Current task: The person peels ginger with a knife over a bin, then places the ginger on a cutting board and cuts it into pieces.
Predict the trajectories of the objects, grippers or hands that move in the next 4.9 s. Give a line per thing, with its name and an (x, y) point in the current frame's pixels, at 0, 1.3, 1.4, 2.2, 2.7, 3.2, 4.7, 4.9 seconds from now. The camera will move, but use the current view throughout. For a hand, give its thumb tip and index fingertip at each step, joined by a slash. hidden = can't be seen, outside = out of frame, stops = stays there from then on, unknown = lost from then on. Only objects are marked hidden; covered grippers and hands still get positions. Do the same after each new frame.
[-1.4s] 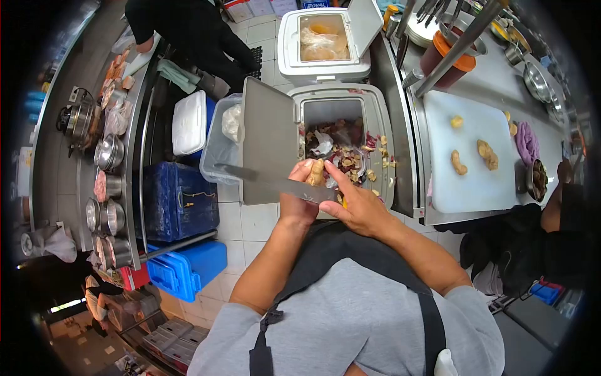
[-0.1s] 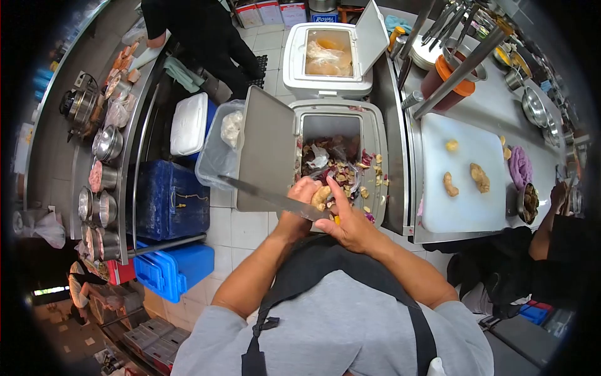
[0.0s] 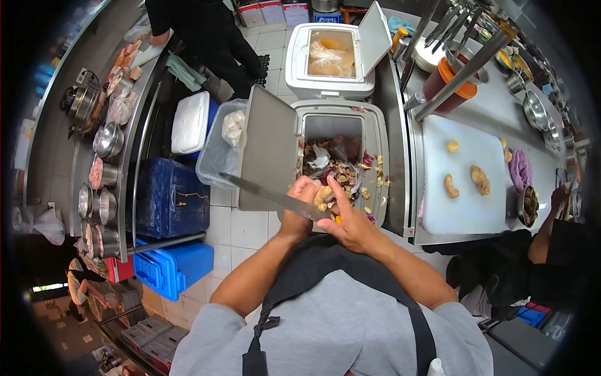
long kitchen knife with yellow handle: (297, 206) (300, 190) (300, 189) (344, 163) (348, 150) (349, 155) (308, 173) (308, 174)
piece of ginger root: (323, 196) (320, 192) (320, 193) (312, 193) (328, 190) (323, 170) (333, 162) (333, 163)
left hand: (320, 186)/(319, 194) (311, 184)/(315, 191) (312, 189)/(317, 194) (303, 184)/(308, 189) (342, 189)/(336, 176) (329, 165)/(324, 162) (325, 146)/(336, 147) (323, 146)/(335, 145)
right hand: (320, 222)/(332, 179) (321, 209)/(326, 174) (321, 208)/(325, 177) (348, 175)/(349, 166) (339, 176)/(340, 151) (337, 173)/(340, 153) (330, 200)/(339, 169) (334, 198)/(340, 172)

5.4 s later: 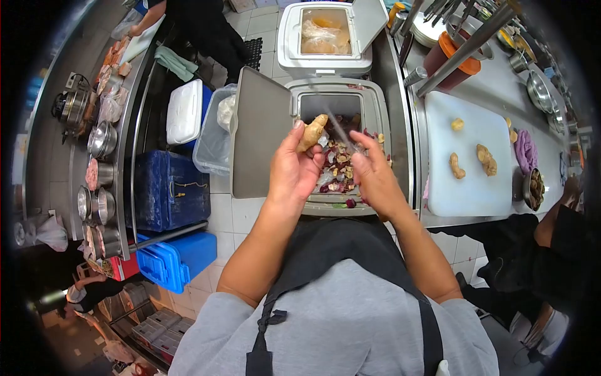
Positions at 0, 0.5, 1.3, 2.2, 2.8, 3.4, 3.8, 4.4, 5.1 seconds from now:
long kitchen knife with yellow handle: (349, 143) (316, 151) (314, 172) (325, 142) (327, 171) (325, 142) (328, 137) (327, 135) (326, 190)
piece of ginger root: (312, 133) (309, 146) (321, 150) (341, 184) (317, 162) (324, 176) (340, 194) (336, 192) (304, 156)
left hand: (295, 123)/(307, 125) (298, 130)/(315, 124) (309, 132)/(322, 137) (333, 152)/(341, 156) (306, 146)/(311, 147) (316, 162)/(322, 164) (327, 173)/(331, 176) (323, 172)/(329, 179) (295, 136)/(308, 148)
right hand: (351, 156)/(351, 140) (334, 171)/(342, 134) (325, 193)/(337, 151) (334, 157)/(345, 131) (342, 192)/(356, 157) (342, 162)/(347, 139) (343, 162)/(348, 137) (331, 154)/(342, 127) (342, 212)/(357, 168)

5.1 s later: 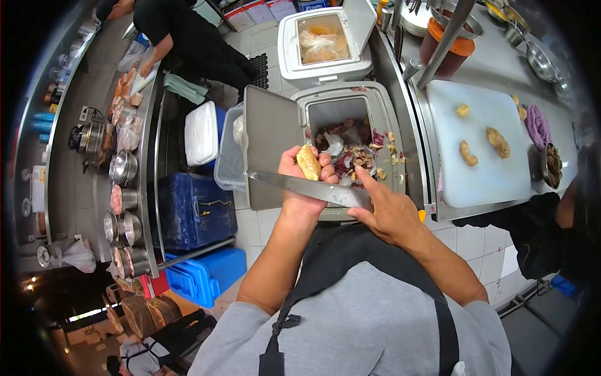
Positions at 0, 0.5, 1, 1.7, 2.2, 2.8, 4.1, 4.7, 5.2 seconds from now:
long kitchen knife with yellow handle: (333, 194) (329, 172) (325, 186) (326, 171) (325, 171) (321, 172) (321, 158) (321, 180) (324, 182)
piece of ginger root: (309, 164) (349, 198) (324, 170) (317, 159) (318, 156) (322, 162) (332, 181) (315, 158) (324, 163)
left hand: (298, 146)/(312, 156) (344, 173)/(354, 182) (312, 158)/(326, 161) (303, 145)/(319, 149) (308, 139)/(320, 151) (310, 146)/(321, 156) (321, 145)/(331, 151) (304, 142)/(313, 149) (315, 149)/(324, 155)
right hand: (351, 213)/(361, 168) (344, 192)/(353, 155) (337, 199)/(346, 161) (343, 188)/(355, 151) (339, 194)/(351, 150) (338, 187)/(349, 148) (338, 177)/(350, 141) (338, 196)/(346, 155) (339, 198)/(348, 158)

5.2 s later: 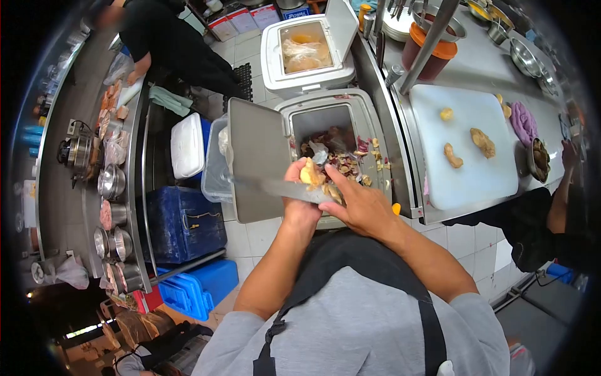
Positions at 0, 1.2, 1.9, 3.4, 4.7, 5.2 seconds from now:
long kitchen knife with yellow handle: (310, 193) (316, 192) (319, 194) (317, 193) (326, 144) (317, 167)
piece of ginger root: (309, 174) (304, 172) (315, 175) (313, 186) (322, 187) (304, 183)
left hand: (299, 160)/(308, 166) (301, 156)/(305, 166) (316, 163)/(317, 167) (302, 171)/(310, 173) (308, 170)/(327, 164) (291, 166)/(310, 169)
right hand: (325, 208)/(333, 168) (333, 206)/(339, 165) (335, 208)/(343, 166) (332, 207)/(342, 170) (320, 169)/(326, 150) (328, 186)/(343, 149)

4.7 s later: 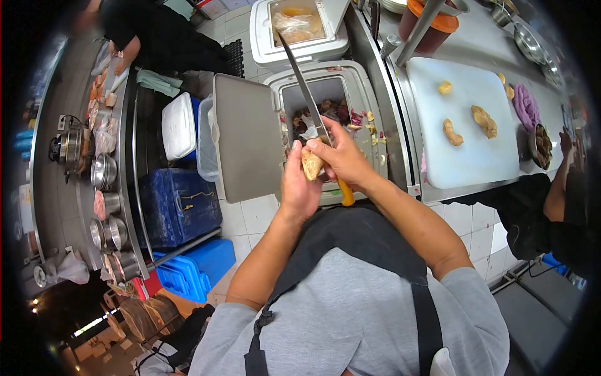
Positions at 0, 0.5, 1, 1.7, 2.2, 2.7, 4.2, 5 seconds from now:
long kitchen knife with yellow handle: (316, 118) (305, 142) (302, 177) (300, 163) (298, 164) (296, 182) (314, 135) (301, 166)
piece of ginger root: (311, 163) (292, 159) (295, 155) (304, 155) (311, 167) (281, 158) (303, 170) (306, 161)
left hand: (296, 145)/(316, 138) (278, 142)/(298, 144) (283, 142)/(296, 140) (290, 145)/(303, 141) (297, 153)/(312, 150) (269, 142)/(281, 137) (298, 150)/(312, 153) (296, 148)/(307, 146)
right hand: (308, 144)/(316, 124) (317, 161)/(333, 122) (319, 197)/(328, 150) (316, 181)/(325, 139) (311, 179)/(320, 140) (315, 197)/(321, 155) (329, 159)/(336, 133) (317, 181)/(327, 139)

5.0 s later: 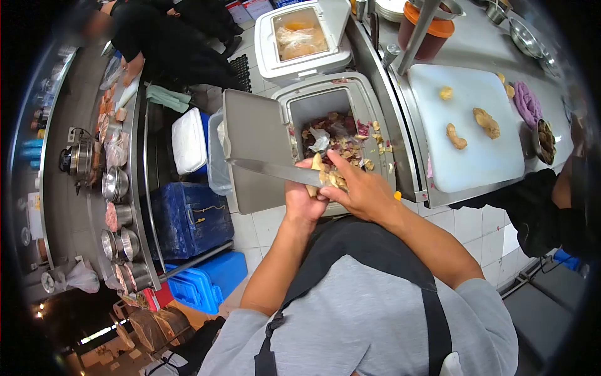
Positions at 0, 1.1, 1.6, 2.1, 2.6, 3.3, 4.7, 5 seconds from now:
long kitchen knife with yellow handle: (311, 177) (299, 180) (298, 179) (327, 176) (331, 184) (346, 180) (334, 150) (334, 170)
piece of ginger root: (316, 172) (274, 158) (268, 154) (295, 159) (292, 158) (310, 163) (309, 180) (307, 150)
left hand: (306, 159)/(316, 157) (260, 151)/(271, 146) (250, 147)/(260, 141) (280, 150)/(292, 148) (278, 152)/(289, 149) (298, 148)/(308, 151) (298, 155)/(317, 163) (317, 148)/(315, 140)
right hand: (327, 190)/(334, 150) (321, 193)/(329, 158) (319, 195)/(326, 160) (343, 190)/(352, 152) (346, 198)/(353, 166) (360, 195)/(369, 162) (346, 166)/(361, 138) (346, 187)/(347, 144)

